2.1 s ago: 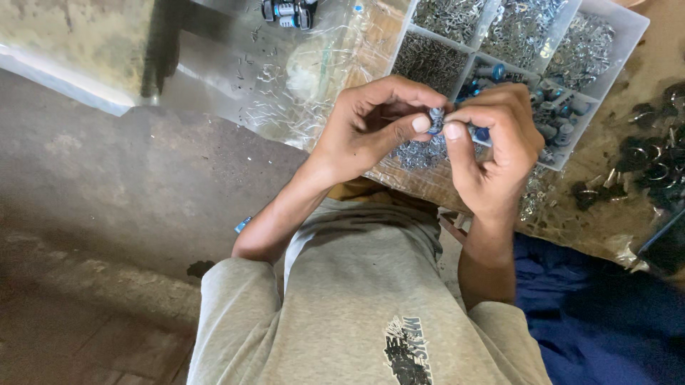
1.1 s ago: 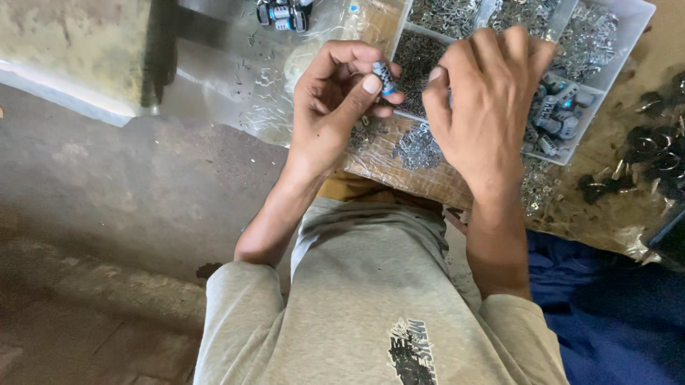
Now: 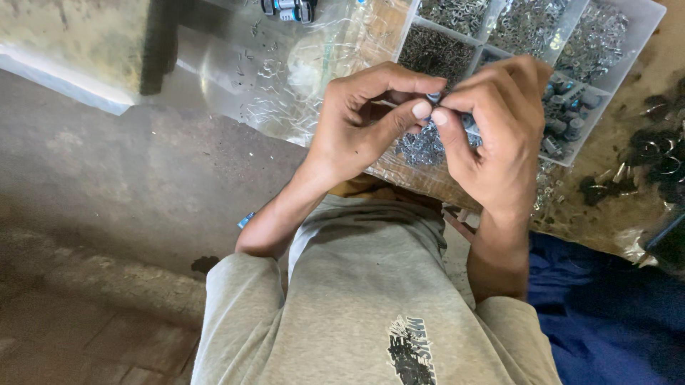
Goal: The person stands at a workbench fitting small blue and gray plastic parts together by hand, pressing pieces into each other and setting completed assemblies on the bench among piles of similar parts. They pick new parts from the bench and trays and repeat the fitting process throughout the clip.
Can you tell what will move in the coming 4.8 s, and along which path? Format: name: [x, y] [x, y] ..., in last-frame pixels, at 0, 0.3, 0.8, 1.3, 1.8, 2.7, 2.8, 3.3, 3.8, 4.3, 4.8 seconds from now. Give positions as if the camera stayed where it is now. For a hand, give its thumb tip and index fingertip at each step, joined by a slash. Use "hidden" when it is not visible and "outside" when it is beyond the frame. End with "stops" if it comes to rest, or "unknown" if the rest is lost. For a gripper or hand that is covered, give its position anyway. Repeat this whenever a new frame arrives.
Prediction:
gray lock cylinder with blue cap: [433, 103] [433, 111] [432, 117] [430, 85] [404, 126] [445, 225] [445, 223] [454, 234] [446, 268] [435, 214] [436, 209]
left hand: [424, 110]/[436, 85] [424, 117]/[439, 93] [422, 119]/[436, 101] [411, 85]/[425, 63] [402, 126]/[392, 111] [439, 224]/[447, 210] [437, 222]/[446, 210] [446, 236]/[458, 220] [439, 264]/[452, 254] [432, 212]/[436, 197] [432, 211]/[435, 192]
right hand: [432, 106]/[452, 107] [426, 111]/[448, 108] [422, 119]/[451, 109] [606, 153]/[623, 129] [591, 224]/[594, 224] [483, 224]/[500, 216] [483, 222]/[493, 221] [488, 240]/[498, 241] [445, 266]/[469, 256] [472, 219]/[492, 196] [446, 214]/[473, 190]

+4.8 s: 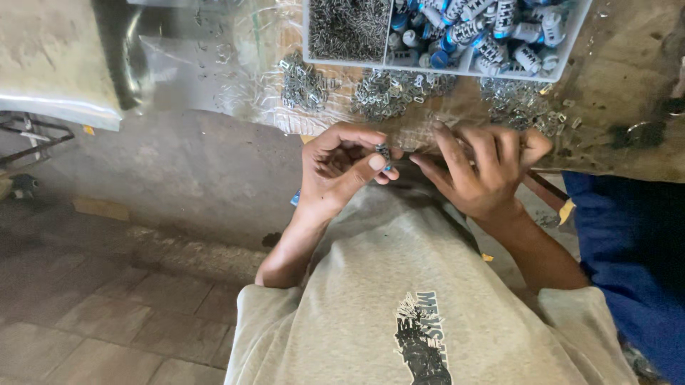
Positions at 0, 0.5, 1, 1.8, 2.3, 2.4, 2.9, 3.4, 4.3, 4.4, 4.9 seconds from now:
gray lock cylinder with blue cap: [383, 157] [434, 146] [426, 146] [265, 143] [308, 146] [315, 141] [283, 130] [310, 139] [279, 155] [270, 142] [300, 141]
left hand: [379, 159]/[379, 138] [424, 150]/[431, 125] [420, 155]/[426, 131] [260, 144]/[267, 125] [302, 147]/[310, 128] [309, 151]/[315, 134] [277, 126]/[279, 110] [304, 141]/[310, 121] [278, 152]/[282, 138] [268, 139]/[271, 123] [293, 142]/[298, 122]
right hand: [416, 160]/[439, 126] [446, 155]/[455, 156] [432, 169]/[444, 172] [317, 136]/[310, 127] [297, 145]/[296, 147] [313, 154]/[312, 152] [316, 132]/[318, 111] [309, 126]/[296, 123] [305, 152]/[308, 117] [310, 142]/[307, 116] [299, 133]/[294, 130]

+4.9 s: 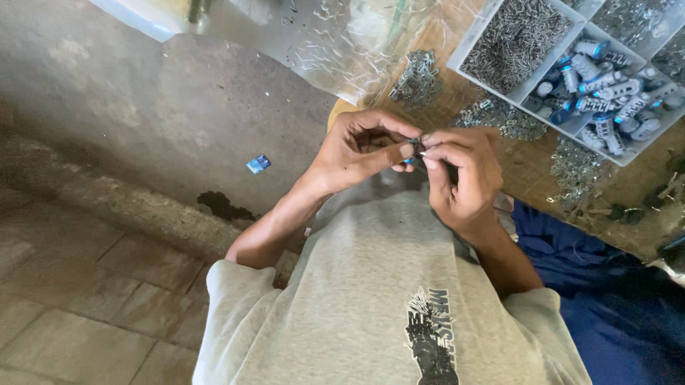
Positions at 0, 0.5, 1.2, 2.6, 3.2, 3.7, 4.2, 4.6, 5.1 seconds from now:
gray lock cylinder with blue cap: [412, 152] [413, 166] [409, 139] [478, 179] [510, 182] [503, 178] hidden hidden hidden
black-headed keys on a ring: [627, 213] [627, 213] [627, 213] [617, 224] [486, 187] [483, 192] hidden hidden hidden
left hand: [406, 150]/[415, 133] [406, 169]/[415, 157] [405, 141]/[412, 122] [475, 186]/[486, 165] [502, 190]/[524, 169] [488, 189]/[513, 170] [488, 134]/[495, 121] [558, 91]/[603, 74] [516, 31]/outside
right hand: [427, 149]/[435, 149] [416, 171]/[440, 161] [426, 154]/[422, 147] [635, 227]/[651, 214] [544, 186]/[527, 164] [525, 220]/[513, 180] outside [638, 218]/[652, 207] [472, 122]/[517, 97]

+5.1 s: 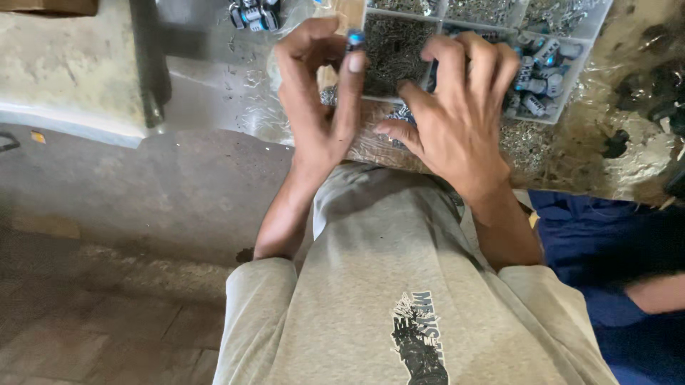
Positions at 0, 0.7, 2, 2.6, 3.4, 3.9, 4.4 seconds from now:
gray lock cylinder with blue cap: [354, 41] [364, 74] [399, 85] [398, 89] [390, 90] stops
left hand: [362, 52]/[346, 28] [360, 81]/[358, 47] [393, 90]/[399, 65] [393, 92]/[398, 67] [385, 93]/[389, 69] [386, 94]/[389, 75] [380, 95]/[381, 72]
right hand: [382, 130]/[423, 93] [418, 48]/[429, 46] [402, 81]/[417, 84] [402, 83]/[417, 90] [401, 88]/[410, 87] [392, 90]/[404, 81] [403, 81]/[405, 82]

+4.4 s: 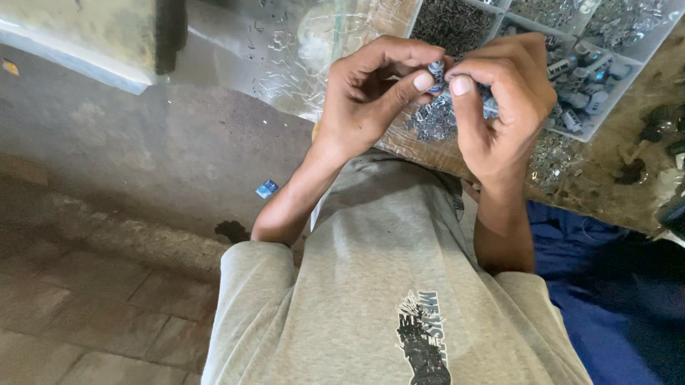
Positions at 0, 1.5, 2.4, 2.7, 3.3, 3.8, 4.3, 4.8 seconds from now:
gray lock cylinder with blue cap: [436, 76] [433, 87] [399, 52] [416, 63] [436, 76] [439, 65] stops
left hand: [424, 81]/[430, 57] [424, 89]/[434, 65] [387, 53]/[389, 32] [406, 63]/[408, 43] [428, 75]/[435, 56] [430, 64]/[437, 40] [432, 69]/[438, 45] [429, 72]/[436, 44]
right hand: [455, 71]/[456, 72] [438, 86]/[453, 88] [460, 58]/[472, 53] [471, 54]/[476, 52] [454, 72]/[464, 75] [458, 65]/[466, 69] [447, 71]/[463, 73] [456, 71]/[463, 70]

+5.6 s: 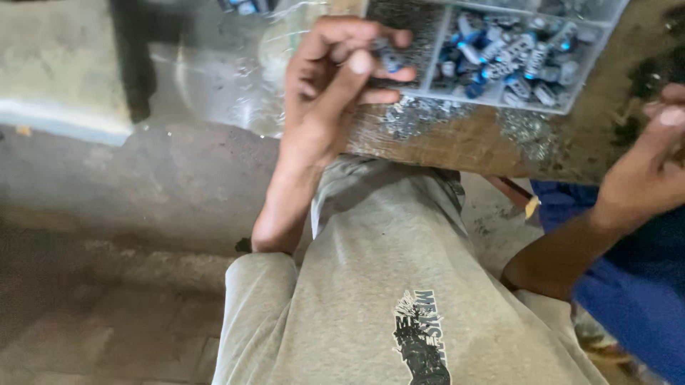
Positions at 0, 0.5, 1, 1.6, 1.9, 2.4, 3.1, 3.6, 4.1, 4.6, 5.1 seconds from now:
gray lock cylinder with blue cap: [386, 56] [392, 126] [443, 181] [449, 177] [448, 181] [445, 175] [420, 170] [428, 189] [420, 193] [409, 165] [414, 164]
black-headed keys: [626, 133] [608, 164] [598, 152] stops
left hand: [364, 57]/[369, 35] [390, 130]/[378, 109] [437, 182]/[441, 162] [440, 179]/[449, 161] [439, 183]/[449, 164] [440, 184]/[448, 167] [413, 173]/[420, 154] [421, 191]/[429, 175] [416, 198]/[421, 183] [406, 168]/[412, 149] [409, 170]/[417, 150]
right hand: [657, 110]/[655, 98] [585, 167]/[601, 158] [495, 178]/[504, 175] [507, 182]/[517, 182] [485, 184]/[494, 186] [447, 184]/[463, 181] [447, 175]/[450, 173] [424, 189]/[445, 174] [420, 192]/[434, 171] [433, 175]/[435, 167] [415, 178]/[425, 181]

